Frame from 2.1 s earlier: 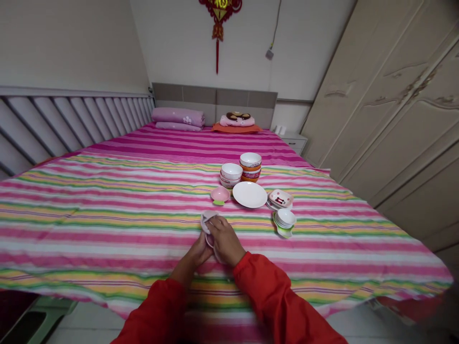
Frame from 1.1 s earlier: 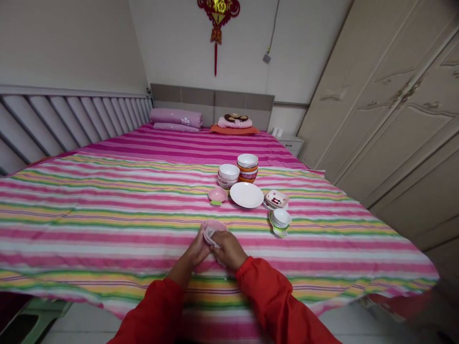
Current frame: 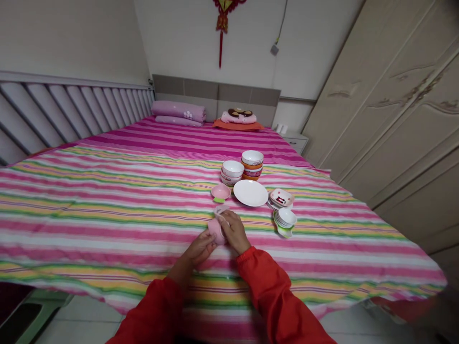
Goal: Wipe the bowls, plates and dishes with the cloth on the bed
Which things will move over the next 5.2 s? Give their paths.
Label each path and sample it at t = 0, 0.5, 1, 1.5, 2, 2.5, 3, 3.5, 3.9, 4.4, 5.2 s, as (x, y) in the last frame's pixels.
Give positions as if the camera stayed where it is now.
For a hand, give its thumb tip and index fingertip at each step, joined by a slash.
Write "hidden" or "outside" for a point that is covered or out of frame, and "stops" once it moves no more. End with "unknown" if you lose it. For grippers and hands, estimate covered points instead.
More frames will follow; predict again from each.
pale cloth: (222, 213) (211, 219) (231, 232) (207, 222) (223, 238) (228, 225) (227, 222) (225, 221) (224, 227) (233, 231) (218, 222)
right hand: (220, 217)/(215, 217) (213, 222)/(208, 221) (231, 237)/(230, 224) (208, 235)/(203, 222) (223, 253)/(217, 237) (234, 228)/(224, 219) (232, 235)/(220, 226) (230, 234)/(219, 225) (230, 238)/(220, 232) (234, 237)/(228, 223) (218, 218)/(216, 219)

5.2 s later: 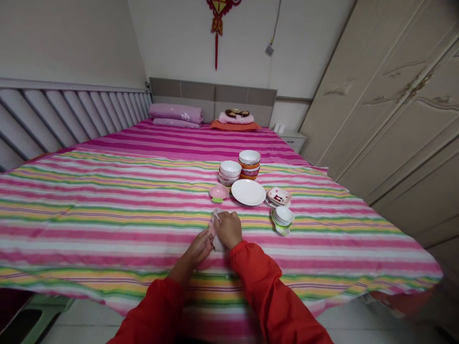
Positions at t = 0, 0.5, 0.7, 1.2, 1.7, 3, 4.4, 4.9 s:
pink dish with green leaf handle: (214, 229) (219, 230) (218, 230) (228, 217) (214, 225) (215, 231) (210, 221) (216, 189)
pale cloth: (217, 222) (232, 237) (232, 236) (237, 240) (227, 250) (214, 222) (245, 211) (245, 211)
left hand: (213, 228)/(214, 228) (210, 226)/(214, 220) (209, 226)/(212, 219) (207, 223)/(212, 225) (200, 222)/(217, 217) (207, 222)/(215, 216) (196, 220)/(215, 217) (195, 219)/(212, 216)
right hand: (217, 218)/(215, 219) (228, 237)/(228, 229) (229, 243)/(228, 233) (235, 223)/(236, 229) (221, 234)/(221, 239) (220, 230)/(213, 224) (216, 226)/(221, 235) (218, 194)/(222, 202)

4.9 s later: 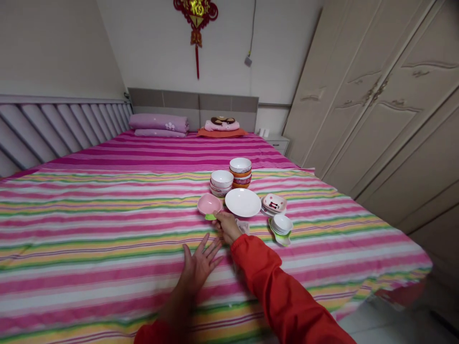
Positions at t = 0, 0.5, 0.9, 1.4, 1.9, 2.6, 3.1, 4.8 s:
pink dish with green leaf handle: (213, 209) (213, 209) (213, 209) (213, 209) (213, 209) (213, 209) (213, 209) (204, 213)
left hand: (188, 242)/(206, 234) (191, 240)/(207, 234) (190, 241)/(207, 234) (193, 240)/(208, 234) (202, 252)/(207, 241) (199, 317)/(172, 258) (191, 296)/(152, 257) (200, 210)/(198, 207)

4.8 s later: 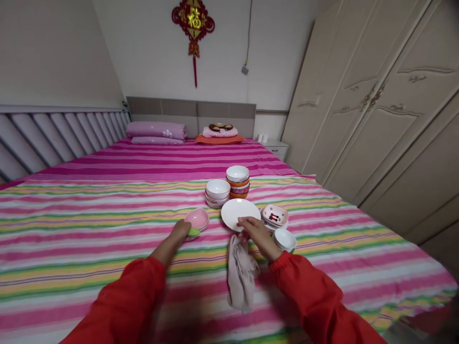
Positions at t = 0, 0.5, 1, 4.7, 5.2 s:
pink dish with green leaf handle: (196, 220) hidden hidden (145, 239) (145, 239)
pink dish with green leaf handle: (199, 227) hidden hidden hidden (150, 249)
stack of pink-white bowls: (217, 192) (217, 192) (217, 193) (164, 205) (164, 205)
stack of white and orange patterned bowls: (237, 177) (237, 177) (237, 177) (193, 188) (191, 188)
right hand: (237, 218)/(238, 224) (225, 185)/(225, 188) (219, 189)/(221, 188) (235, 181)/(238, 179) unknown

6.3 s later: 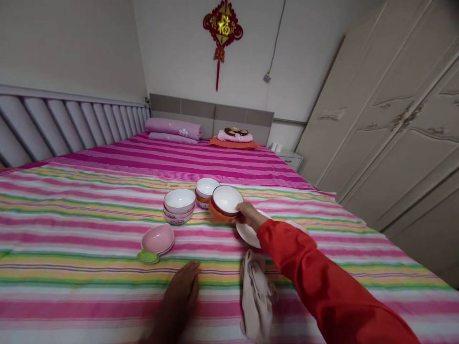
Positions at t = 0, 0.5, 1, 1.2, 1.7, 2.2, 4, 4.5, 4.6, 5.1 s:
large white plate: (252, 231) (252, 231) (257, 227) (256, 225) (256, 226) (257, 226) (177, 280) stops
stack of dark-rimmed orange bowls: (227, 204) (205, 222) stops
left hand: (194, 279)/(200, 268) (195, 277)/(201, 270) (195, 277)/(200, 270) (194, 277)/(200, 270) (208, 271)/(210, 261) (254, 223)/(248, 215) (169, 284)/(163, 282) (163, 297)/(149, 272) (184, 298)/(175, 272) (149, 289)/(147, 272)
right hand: (233, 208)/(234, 207) (215, 214)/(215, 220) (257, 233)/(259, 229) (257, 232)/(260, 230) (263, 231)/(263, 229) (267, 232)/(268, 225) (198, 268)/(195, 264) (338, 283)/(335, 279) (325, 284)/(323, 289) (304, 285)/(311, 290)

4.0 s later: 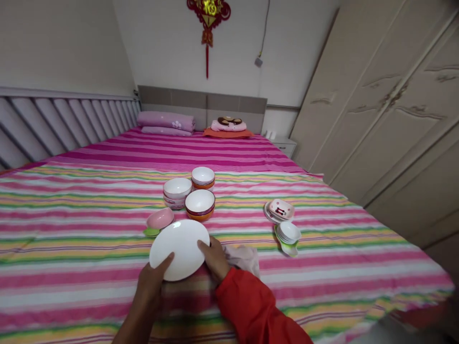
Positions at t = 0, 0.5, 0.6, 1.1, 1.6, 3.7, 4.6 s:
stack of small white and green dishes: (288, 235) (288, 235) (288, 235) (289, 236) (281, 232) (223, 187) (223, 187)
stack of cartoon-patterned dishes: (280, 210) (280, 210) (280, 210) (280, 210) (280, 210) (281, 210) (237, 208)
left hand: (174, 253)/(169, 254) (169, 258)/(156, 242) (185, 257)/(177, 240) (158, 254)/(154, 243) (145, 253)/(144, 246) (149, 251)/(147, 247) (150, 251)/(149, 247)
right hand: (197, 240)/(195, 238) (311, 241)/(310, 240) (302, 244)/(301, 249) (286, 248)/(292, 251) (277, 245)/(282, 248) (288, 217)/(286, 210) (244, 214)/(243, 206)

